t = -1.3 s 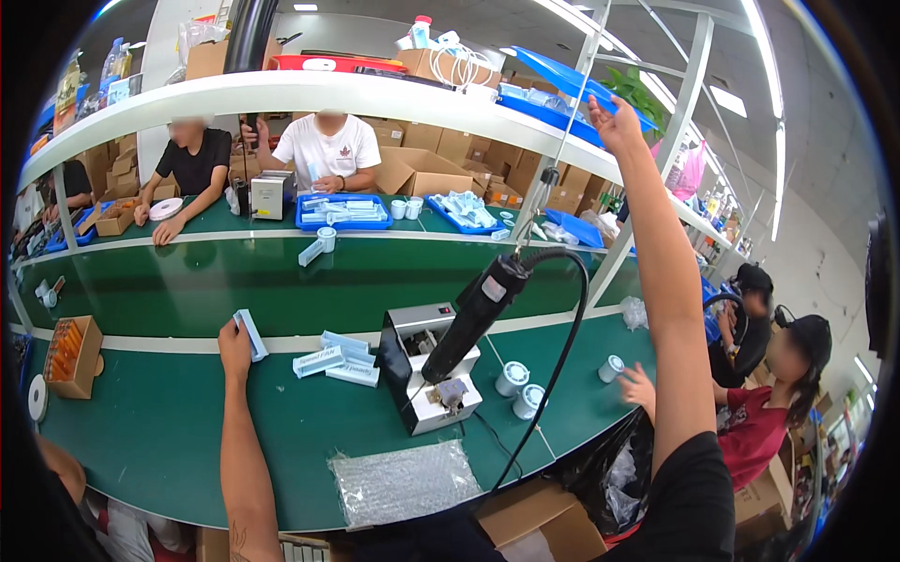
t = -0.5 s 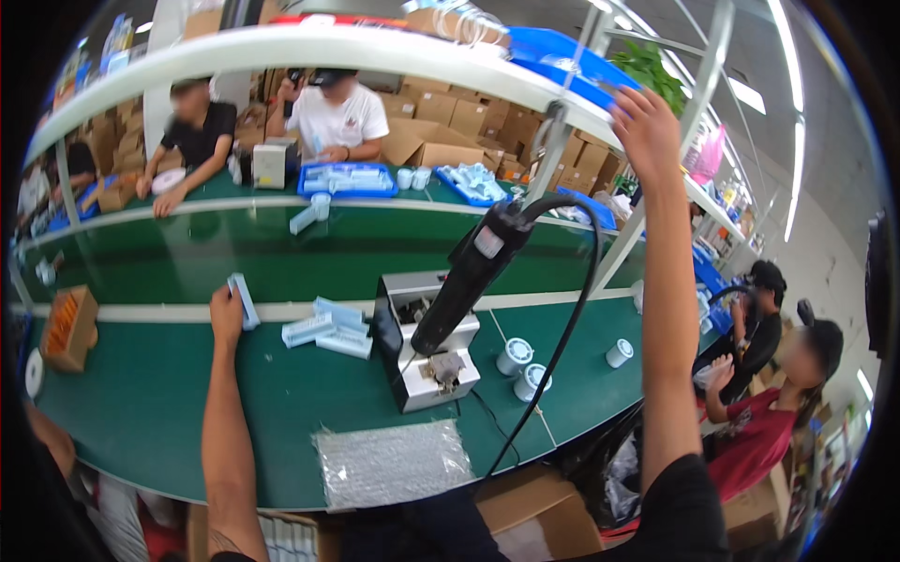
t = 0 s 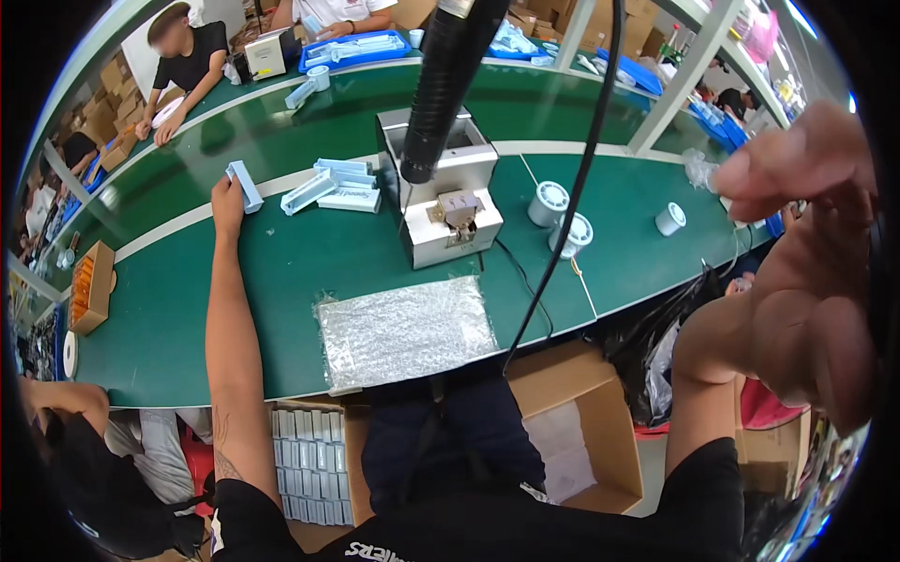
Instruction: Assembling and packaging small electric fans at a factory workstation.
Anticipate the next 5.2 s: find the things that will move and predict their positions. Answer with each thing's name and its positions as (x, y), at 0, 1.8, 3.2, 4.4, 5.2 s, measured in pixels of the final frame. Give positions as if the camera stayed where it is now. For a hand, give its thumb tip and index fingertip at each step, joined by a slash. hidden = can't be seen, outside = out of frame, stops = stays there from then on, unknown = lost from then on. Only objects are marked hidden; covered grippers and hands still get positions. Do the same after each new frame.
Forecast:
light blue fan handle shell: (245, 187) (398, 320) stops
silver and black screw feeder machine: (443, 190) (461, 197) (444, 200) stops
black electric screwdriver: (450, 70) (450, 70) (565, 139) (388, 68) (405, 87)
light blue Speed FAN handle shell: (308, 191) (308, 191) (308, 191) (323, 196) (290, 225)
light blue Speed FAN handle shell: (353, 181) (353, 181) (353, 181) (363, 168) (345, 198)
light blue Speed FAN handle shell: (349, 200) (349, 200) (349, 200) (368, 195) (355, 219)
left hand: (242, 166)/(248, 175) (436, 272)/(393, 182) (389, 236)/(391, 198) (362, 157)/(346, 160) (395, 250)/(393, 223)
right hand: (795, 365)/(780, 160) (473, 171)/(501, 138) (641, 164)/(579, 110) (360, 101)/(381, 87) (374, 114)/(389, 99)

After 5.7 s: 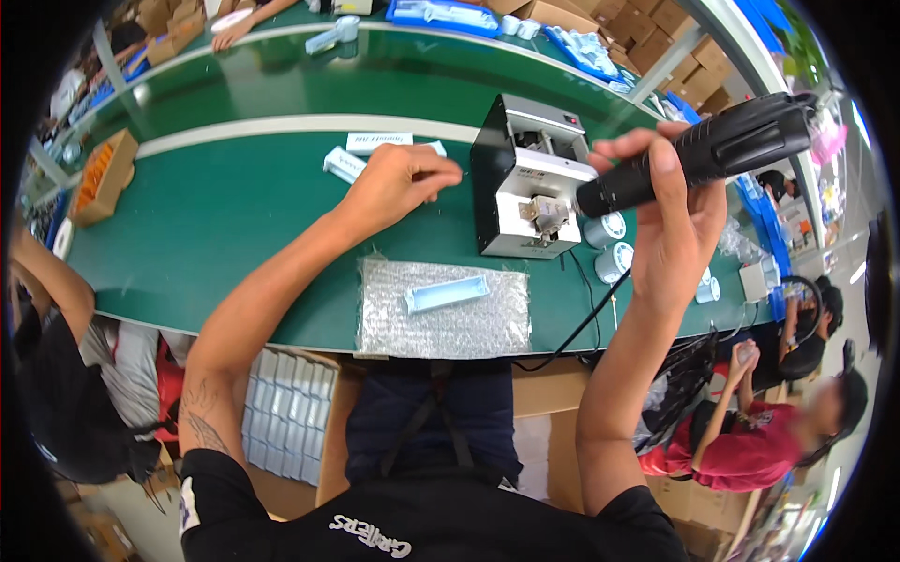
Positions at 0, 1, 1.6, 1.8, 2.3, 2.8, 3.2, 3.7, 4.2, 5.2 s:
light blue fan handle shell: (447, 294) (447, 294) (447, 294) (447, 294) (447, 294) (447, 294) (450, 284) (442, 257) (416, 249) (416, 259)
black electric screwdriver: (696, 152) (536, 49) (543, 87) (568, 109) (642, 137) (571, 146) stops
round light blue fan head: (615, 263) (615, 263) (615, 263) (615, 263) (615, 263) (615, 263) (645, 263) (499, 301) (503, 291) (472, 332)
left hand: (455, 182)/(458, 175) (435, 200)/(419, 203) (414, 197)/(415, 190) (431, 216)/(436, 200) (449, 227)/(448, 221) (533, 131)/(544, 85) (439, 294)/(436, 260) (460, 279)/(447, 251) (425, 250)/(432, 243) (432, 250)/(430, 239)
right hand: (659, 145)/(655, 124) (484, 64)/(512, 50) (479, 102)/(501, 87) (505, 116)/(526, 105) (604, 132)/(618, 122) (672, 212)/(670, 197) (623, 270)/(660, 252) (498, 320)/(518, 269) (486, 308)/(513, 258) (476, 328)/(470, 300)

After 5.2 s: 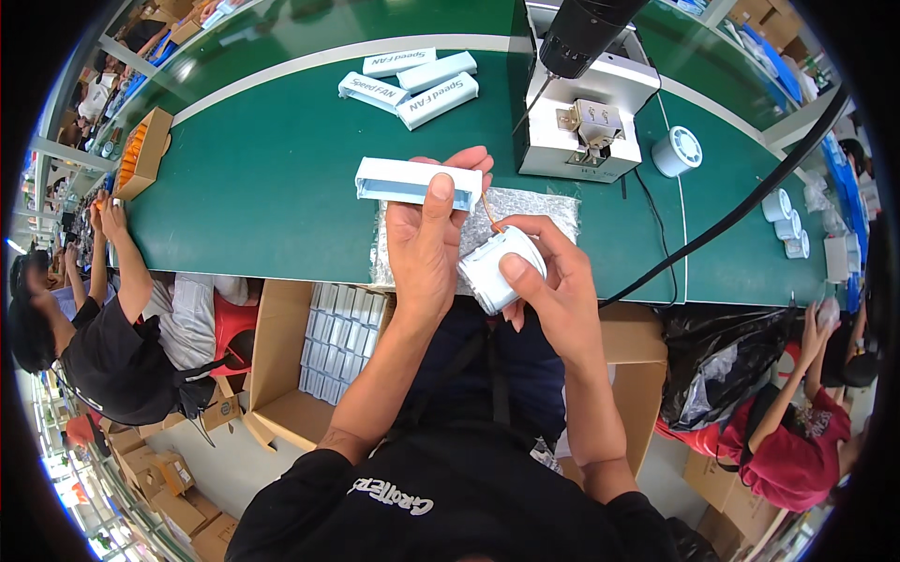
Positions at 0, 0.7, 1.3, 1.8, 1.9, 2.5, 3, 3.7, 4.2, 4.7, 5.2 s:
light blue fan handle shell: (418, 184) (479, 159) (604, 188) (591, 218) (588, 223) (587, 227) (494, 210) (496, 169) (512, 159) (544, 152) (542, 152)
black electric screwdriver: (588, 28) (588, 28) (588, 28) (588, 28) (588, 28) (588, 28) (588, 28) (765, 110) (653, 66) (727, 106) (662, 108)
round light blue fan head: (502, 268) (536, 233) (551, 229) (545, 229) (543, 228) (544, 236) (473, 245) (493, 212) (506, 209) (515, 203) (512, 202)
left hand: (437, 172)/(446, 161) (524, 197)/(512, 165) (570, 258)/(563, 190) (562, 264)/(558, 192) (563, 263)/(558, 193) (558, 267)/(558, 200) (521, 252)/(519, 194) (521, 229)/(499, 173) (529, 227)/(507, 167) (540, 221)/(516, 161) unknown
right hand: (497, 265)/(497, 231) (502, 250)/(552, 203) (588, 209)/(604, 162) (579, 237)/(597, 180) (578, 242)/(594, 185) (575, 247)/(590, 194) (586, 257)/(599, 168) unknown

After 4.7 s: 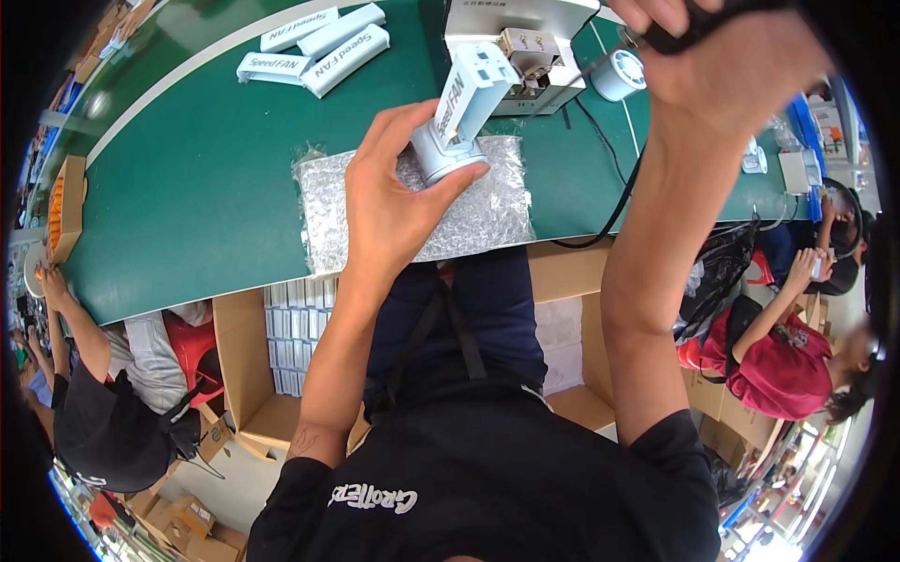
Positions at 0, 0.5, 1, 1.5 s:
light blue fan handle shell: (471, 93) (469, 93) (466, 93) (447, 99)
black electric screwdriver: (696, 21) (615, 22) (591, 20) outside

